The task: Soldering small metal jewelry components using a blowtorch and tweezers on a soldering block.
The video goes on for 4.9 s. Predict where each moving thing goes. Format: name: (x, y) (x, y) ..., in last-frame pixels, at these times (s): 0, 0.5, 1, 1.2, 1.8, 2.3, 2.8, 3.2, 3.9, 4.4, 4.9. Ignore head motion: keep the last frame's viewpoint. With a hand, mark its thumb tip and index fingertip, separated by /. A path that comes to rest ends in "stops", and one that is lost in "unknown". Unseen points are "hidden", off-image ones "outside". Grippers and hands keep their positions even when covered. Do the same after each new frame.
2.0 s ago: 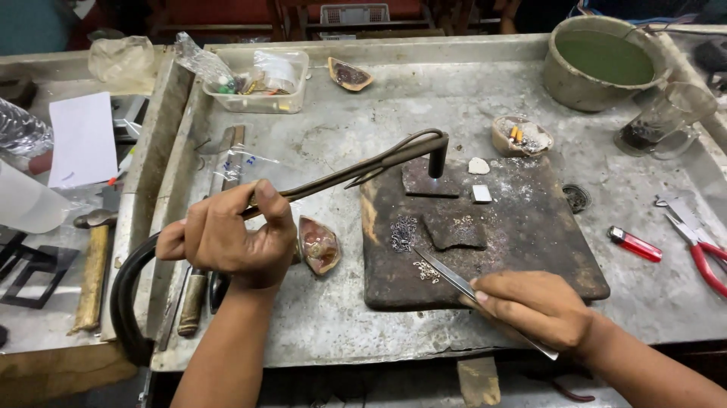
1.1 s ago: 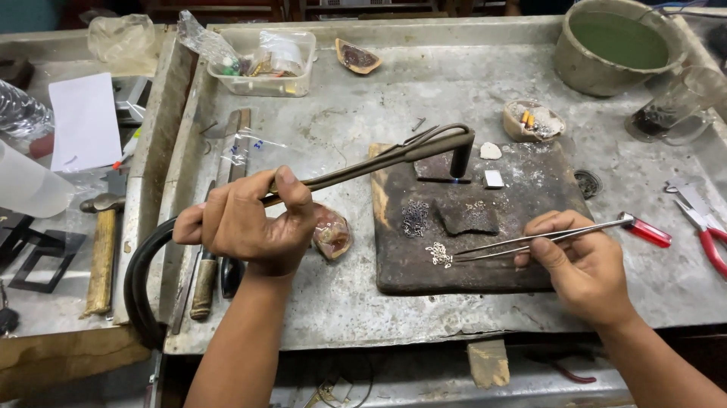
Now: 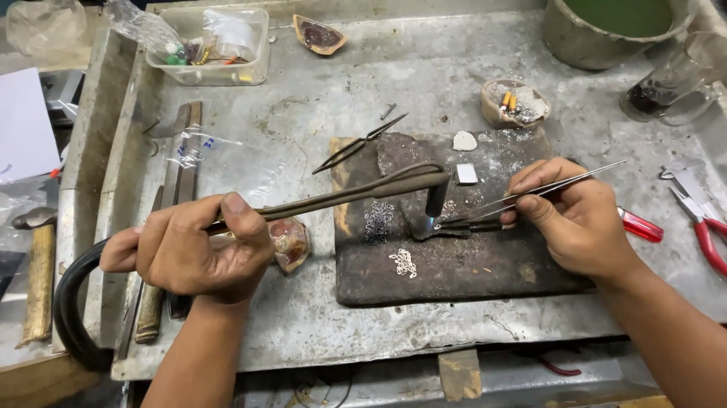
brass blowtorch with black hose: (298, 207) (307, 206) (308, 214) (315, 215) (310, 217) (337, 209) (340, 200) (349, 216) (361, 230) stops
long steel tweezers: (532, 194) (531, 192) (532, 193) (532, 193) (546, 186) (565, 219) (562, 220) (566, 199) (559, 208) stops
left hand: (220, 210)/(236, 213) (229, 202)/(240, 212) (238, 206)/(243, 218) (263, 207)/(252, 221) (221, 202)/(224, 220) (242, 205)/(240, 202) (251, 194)/(246, 201) (257, 213)/(252, 207) (272, 229)/(260, 217) (272, 228)/(258, 217) (263, 228)/(258, 215)
right hand: (522, 198)/(523, 195) (521, 200)/(525, 191) (518, 201)/(522, 192) (515, 201)/(521, 193) (529, 198)/(531, 184) (551, 226)/(553, 222) (545, 227)/(549, 224) (544, 205)/(548, 204) (539, 210)/(550, 206) (537, 210)/(545, 206) (553, 204)/(556, 200)

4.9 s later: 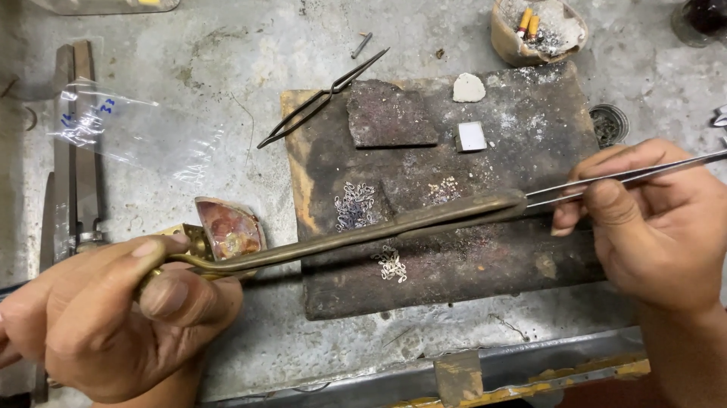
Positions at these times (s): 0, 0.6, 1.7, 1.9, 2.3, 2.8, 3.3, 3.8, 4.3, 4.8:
brass blowtorch with black hose: (320, 245) (285, 217) (311, 225) (311, 222) (323, 241) (302, 220) (305, 218) (307, 220) (332, 232) (328, 232)
long steel tweezers: (604, 184) (596, 190) (596, 189) (596, 189) (605, 168) (648, 114) (628, 120) (636, 120) (601, 151) (594, 151)
left hand: (144, 282)/(141, 251) (72, 248)/(126, 243) (131, 250)/(141, 230) (129, 244)/(135, 228) (146, 280)/(142, 245) (96, 258)/(103, 229) (101, 258)/(103, 232) (121, 252)/(118, 234) (175, 258)/(162, 240) (170, 258)/(165, 237)
right hand: (595, 186)/(597, 178) (583, 193)/(587, 187) (576, 193)/(583, 186) (576, 192)/(584, 187) (590, 164)/(587, 173) (599, 112)/(600, 118) (577, 116)/(597, 123) (593, 113)/(606, 122) (575, 150)/(574, 158) (568, 147)/(573, 156)

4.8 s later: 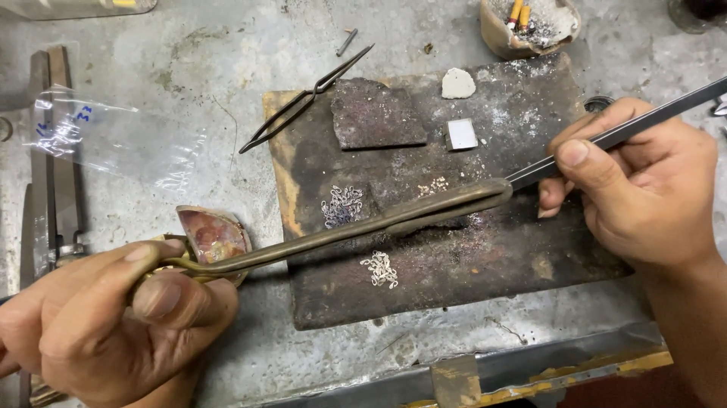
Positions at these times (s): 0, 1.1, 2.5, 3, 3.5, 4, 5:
brass blowtorch with black hose: (312, 241) (323, 250) (275, 247) (321, 248) (310, 243) (242, 224) (250, 215)
long steel tweezers: (591, 147) (587, 150) (589, 149) (592, 148) (600, 143) (633, 120) (637, 152)
left hand: (139, 277)/(135, 254) (152, 290)/(146, 257) (53, 299)/(47, 272) (148, 297)/(133, 258) (119, 288)/(116, 255) outside/(25, 271) outside/(85, 260)
right hand: (563, 144)/(569, 153) (561, 145)/(567, 154) (560, 144)/(564, 155) (564, 145)/(565, 158) (576, 136)/(574, 148) (584, 111)/(605, 122) (614, 149)/(617, 157)

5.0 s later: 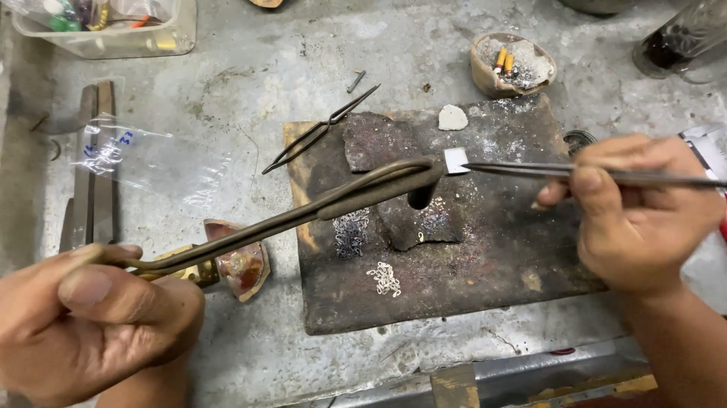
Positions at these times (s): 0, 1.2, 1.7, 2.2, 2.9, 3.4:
brass blowtorch with black hose: (273, 224) (299, 257) (297, 253) (301, 255) stops
long steel tweezers: (596, 176) (479, 312) (478, 313) (477, 314) (488, 320) (489, 322)
left hand: (68, 261)/(134, 258) (130, 278)/(124, 268) (130, 269)/(124, 264) (140, 273)/(134, 264) (140, 277)/(128, 262) (134, 280)/(128, 263)
right hand: (577, 173)/(581, 180) (506, 331)/(500, 312) (494, 336)/(495, 319) (493, 338)/(490, 317) (527, 360)/(501, 314) (533, 356)/(504, 320)

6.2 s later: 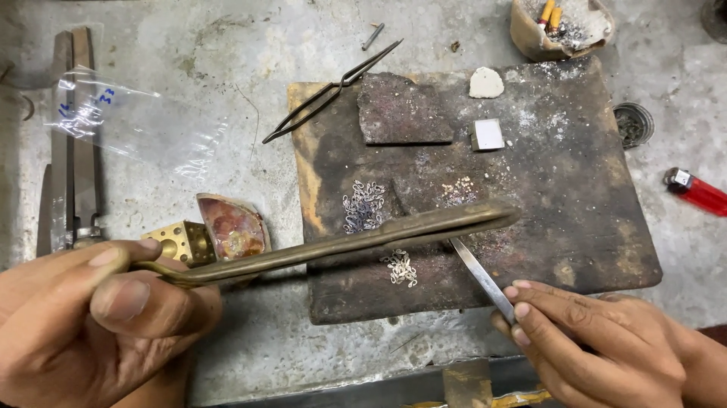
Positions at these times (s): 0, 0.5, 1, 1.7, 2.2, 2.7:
brass blowtorch with black hose: (312, 250) (314, 250) (313, 254) (285, 239) (265, 193) (210, 191)
left hand: (113, 265)/(114, 258) (116, 265)/(113, 260) (115, 270)/(111, 260) (59, 270)/(69, 257) outside/(54, 280) outside/(18, 266)
right hand: (533, 339)/(528, 316) (541, 348)/(525, 313) (556, 350)/(516, 322) (547, 353)/(518, 318) (560, 335)/(517, 306) (529, 368)/(517, 336)

